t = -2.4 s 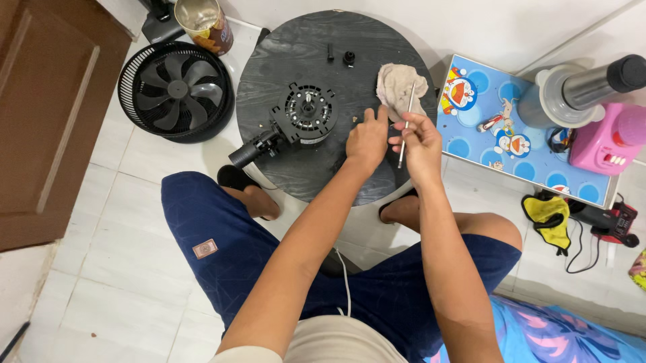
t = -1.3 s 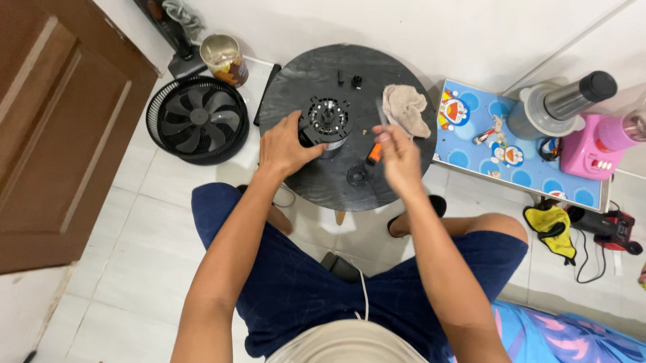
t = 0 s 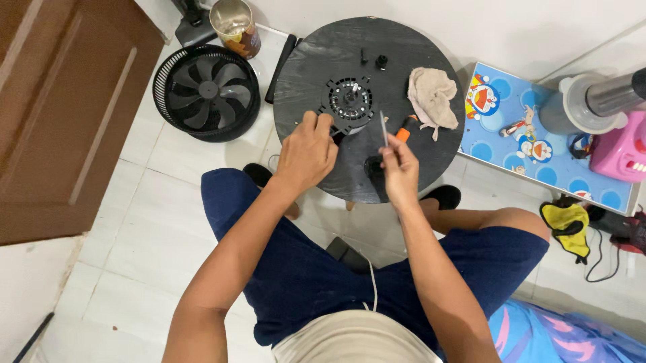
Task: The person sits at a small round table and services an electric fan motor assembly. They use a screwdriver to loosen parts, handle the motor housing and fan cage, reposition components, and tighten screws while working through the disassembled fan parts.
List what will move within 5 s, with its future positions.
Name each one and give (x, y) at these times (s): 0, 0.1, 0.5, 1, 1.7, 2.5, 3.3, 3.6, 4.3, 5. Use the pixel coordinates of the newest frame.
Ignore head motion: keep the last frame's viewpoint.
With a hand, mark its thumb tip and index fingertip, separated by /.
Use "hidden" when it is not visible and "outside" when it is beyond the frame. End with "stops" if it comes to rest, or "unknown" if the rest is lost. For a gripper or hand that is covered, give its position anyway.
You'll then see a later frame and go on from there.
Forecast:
black fan motor assembly: (348, 107) (344, 104) (338, 101) (338, 100) (330, 103) (313, 101) (324, 100) (332, 109) (321, 106) (317, 97)
silver screwdriver shaft: (386, 136) (369, 152) (346, 153) (342, 154) (335, 154) (320, 143) (327, 134) (339, 149) (323, 150) (328, 146)
left hand: (332, 141)/(328, 124) (330, 138)/(330, 128) (329, 128)/(326, 126) (326, 129)/(328, 124) (322, 132)/(313, 101) (299, 119)/(295, 84) (298, 109)/(300, 83) (314, 128)/(313, 92) (307, 128)/(303, 89) (321, 129)/(303, 96)
right hand: (386, 148)/(383, 135) (369, 163)/(367, 150) (345, 159)/(343, 151) (340, 160)/(338, 152) (335, 164)/(333, 154) (319, 148)/(316, 144) (328, 142)/(330, 140) (342, 156)/(345, 152) (322, 158)/(324, 153) (327, 154)/(331, 150)

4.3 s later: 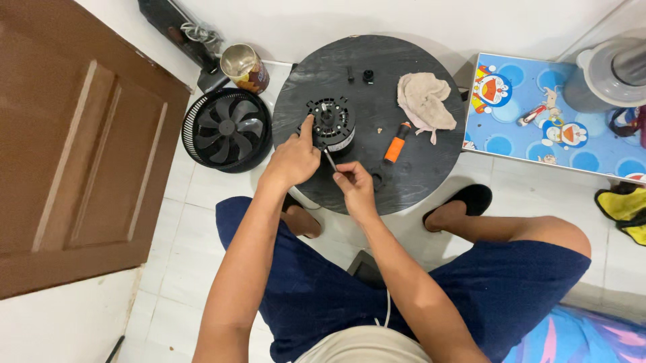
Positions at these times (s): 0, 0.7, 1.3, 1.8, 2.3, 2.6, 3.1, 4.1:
black fan motor assembly: (330, 124) (325, 115) (319, 114) (323, 114) (315, 105) stops
silver screwdriver shaft: (335, 166) (339, 162) (338, 156) (350, 147) (326, 141) (326, 143) (330, 157) (340, 141)
left hand: (313, 148)/(305, 113) (326, 147)/(305, 120) (321, 141)/(300, 118) (317, 143)/(305, 116) (293, 128)/(293, 107) (301, 124)/(301, 103) (314, 130)/(309, 105) (310, 129)/(304, 106)
right hand: (335, 174)/(336, 169) (339, 169)/(343, 165) (340, 164)/(342, 159) (357, 152)/(357, 147) (327, 145)/(328, 142) (326, 148)/(327, 144) (321, 151)/(323, 149) (342, 143)/(344, 141)

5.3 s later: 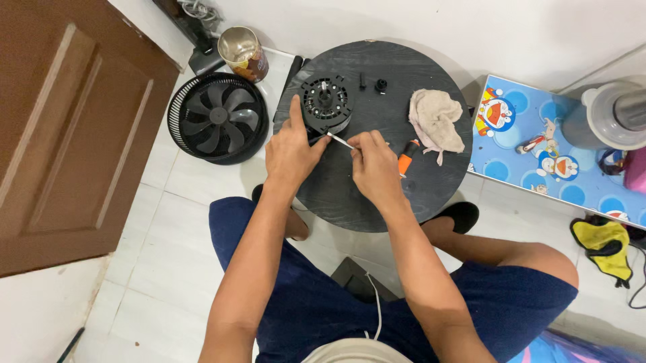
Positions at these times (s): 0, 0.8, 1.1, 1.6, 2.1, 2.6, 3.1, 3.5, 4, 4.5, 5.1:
silver screwdriver shaft: (352, 148) (373, 135) (367, 135) (352, 138) (343, 143) (324, 157) (342, 141) (343, 134) (346, 133) (353, 133) (362, 134)
left hand: (329, 140)/(295, 96) (315, 120)/(316, 121) (312, 117)/(313, 119) (307, 130)/(313, 123) (315, 132)/(313, 125) (323, 138)/(318, 122) (331, 135)/(321, 120) (336, 128)/(322, 120) (330, 129)/(322, 119) (334, 132)/(327, 123) (343, 132)/(335, 127)
right hand: (355, 150)/(353, 144) (376, 139)/(375, 133) (371, 139)/(370, 132) (353, 142)/(353, 134) (343, 145)/(343, 138) (324, 145)/(327, 138) (341, 144)/(341, 138) (344, 124)/(343, 134) (343, 129)/(343, 132) (353, 133)/(354, 135) (365, 134)/(366, 135)

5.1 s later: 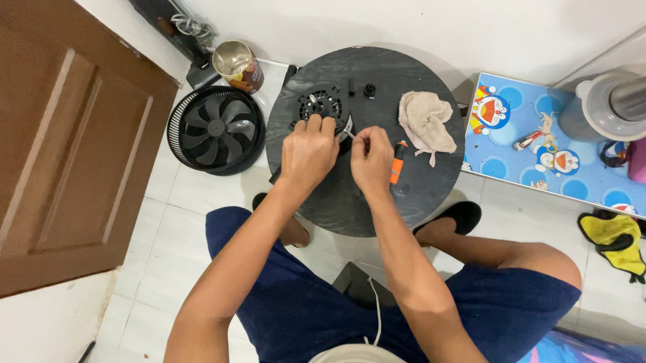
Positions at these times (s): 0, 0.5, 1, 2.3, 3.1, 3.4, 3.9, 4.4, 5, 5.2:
silver screwdriver shaft: (356, 138) (364, 140) (364, 130) (362, 124) (353, 127) (355, 125) (352, 125) (350, 125) (356, 124) (361, 124)
orange and black screwdriver handle: (397, 166) (397, 166) (397, 166) (397, 166) (368, 167) (357, 156) (346, 154) (351, 149) stops
left hand: (336, 138)/(328, 133) (331, 145)/(330, 142) (334, 144)/(335, 139) (330, 140)/(333, 129) (332, 141)/(330, 115) (323, 129)/(327, 121) (320, 115)/(322, 114) (339, 140)/(338, 130) (330, 169)/(331, 145) (324, 172)/(286, 137)
right hand: (359, 138)/(361, 139) (363, 135)/(365, 137) (368, 126)/(371, 126) (366, 123)/(364, 121) (354, 128)/(351, 128) (356, 126)/(353, 126) (353, 124)/(351, 126) (353, 125)/(351, 125) (358, 123)/(356, 122) (365, 126)/(365, 119)

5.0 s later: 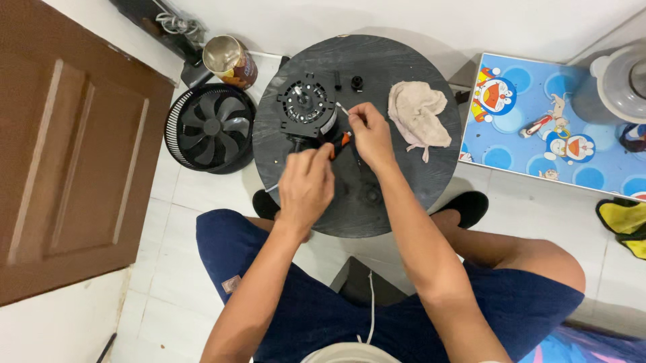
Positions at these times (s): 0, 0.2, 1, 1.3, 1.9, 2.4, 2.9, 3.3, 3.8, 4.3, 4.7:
black fan motor assembly: (308, 110) (311, 108) (334, 97) (343, 97) (346, 98) (346, 100) (348, 101) (347, 101) (351, 105) stops
silver screwdriver shaft: (350, 116) (356, 116) (381, 124) (388, 135) stops
orange and black screwdriver handle: (338, 146) (338, 146) (338, 146) (338, 146) (338, 146) (338, 146) (338, 146) (338, 146) (338, 146) (338, 146) (331, 167)
small dark blue hex key: hidden hidden hidden (391, 88) (372, 100) (380, 100) (380, 105) (376, 110) (382, 112) (382, 118) (377, 119)
left hand: (323, 166)/(321, 142) (317, 170)/(275, 136) (349, 128)/(301, 91) (349, 131)/(309, 85) (371, 128)/(316, 73) (370, 124)/(318, 76) (367, 128)/(322, 79) (367, 126)/(324, 77) (367, 133)/(330, 80) stops
right hand: (353, 115)/(352, 113) (361, 117)/(360, 110) (402, 128)/(400, 120) (405, 87)/(398, 82) (397, 95)/(386, 95) (388, 102)/(380, 98) (386, 108)/(381, 102) (390, 110)/(382, 106) (394, 111)/(386, 110) (388, 122)/(382, 115) (371, 129)/(380, 118)

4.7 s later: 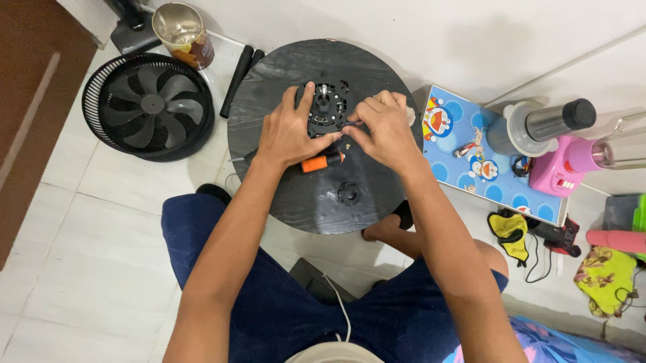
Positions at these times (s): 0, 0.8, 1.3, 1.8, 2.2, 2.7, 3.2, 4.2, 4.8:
black fan motor assembly: (324, 109) (329, 110) (335, 106) (340, 106) (344, 106) (347, 107) (342, 104) stops
orange and black screwdriver handle: (320, 162) (315, 178) stops
small dark blue hex key: (351, 124) (357, 125) hidden hidden hidden hidden hidden (335, 121) (326, 115)
left hand: (334, 138)/(310, 84) (327, 149)/(303, 85) (316, 136)/(322, 133) (313, 117)/(316, 122) (333, 121)/(330, 125) (342, 118)/(326, 124) (342, 113)/(328, 118) (342, 122)/(328, 123) (336, 119)/(320, 115)
right hand: (345, 133)/(355, 124) (354, 132)/(360, 123) (370, 124)/(371, 124) (370, 136)/(367, 133) (370, 143)/(369, 137) (365, 149)/(364, 140) (361, 116)/(347, 111) (359, 126)/(342, 118) (348, 126)/(338, 115)

